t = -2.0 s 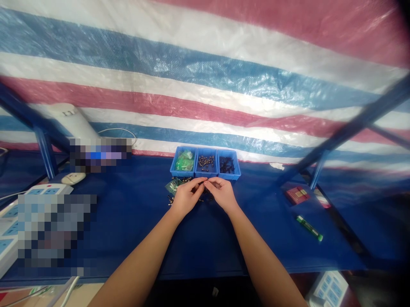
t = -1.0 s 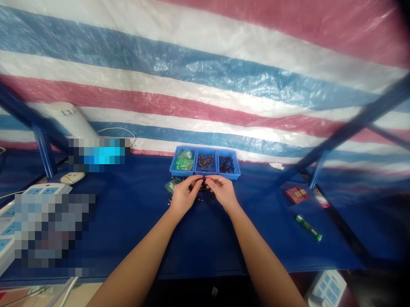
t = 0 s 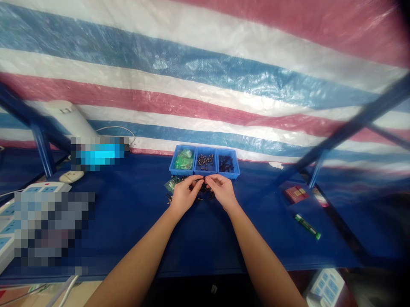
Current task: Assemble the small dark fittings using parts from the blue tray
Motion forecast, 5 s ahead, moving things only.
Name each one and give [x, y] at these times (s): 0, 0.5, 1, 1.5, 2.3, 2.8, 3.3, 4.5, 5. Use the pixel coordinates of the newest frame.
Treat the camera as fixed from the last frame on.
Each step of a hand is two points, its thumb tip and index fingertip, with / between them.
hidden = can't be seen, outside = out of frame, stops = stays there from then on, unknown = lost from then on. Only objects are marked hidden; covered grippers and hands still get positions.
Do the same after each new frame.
small dark fitting: hidden hidden hidden hidden hidden [214, 187] [214, 181] [207, 177] [204, 178]
right hand: [208, 179]/[206, 179] [207, 181]/[205, 178] [207, 179]/[206, 180] [213, 175]/[212, 175] [225, 169]/[224, 165] [216, 186]/[218, 189] [215, 184]/[215, 182] [210, 178]/[209, 177] [207, 181]/[205, 179]

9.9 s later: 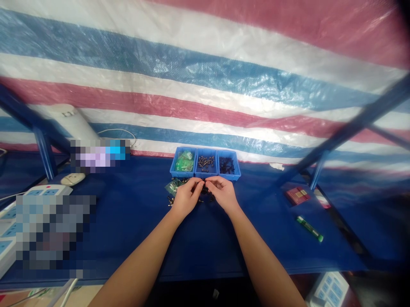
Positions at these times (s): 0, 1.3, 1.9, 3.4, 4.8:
small dark fitting: [204, 181] [205, 181] [205, 180] [205, 179] [220, 173]
right hand: [208, 183]/[206, 181] [207, 183]/[205, 183] [208, 181]/[206, 181] [209, 180]/[205, 179] [222, 175]/[220, 173]

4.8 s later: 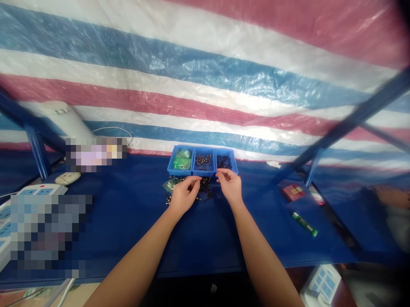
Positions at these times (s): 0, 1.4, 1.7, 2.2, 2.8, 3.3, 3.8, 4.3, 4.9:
small dark fitting: hidden hidden [213, 182] [214, 182] [203, 181] [201, 180] stops
left hand: [198, 183]/[200, 180] [198, 183]/[200, 180] [198, 183]/[201, 180] [198, 183]/[200, 180] [200, 185]/[202, 181] [200, 184]/[201, 182] [198, 182]/[199, 186] [197, 181]/[198, 188] [197, 182]/[196, 189]
right hand: [219, 173]/[217, 171] [215, 183]/[212, 180] [216, 183]/[213, 183] [217, 184]/[214, 183] [205, 182]/[205, 182] [205, 183]/[202, 181] [201, 183]/[200, 180] stops

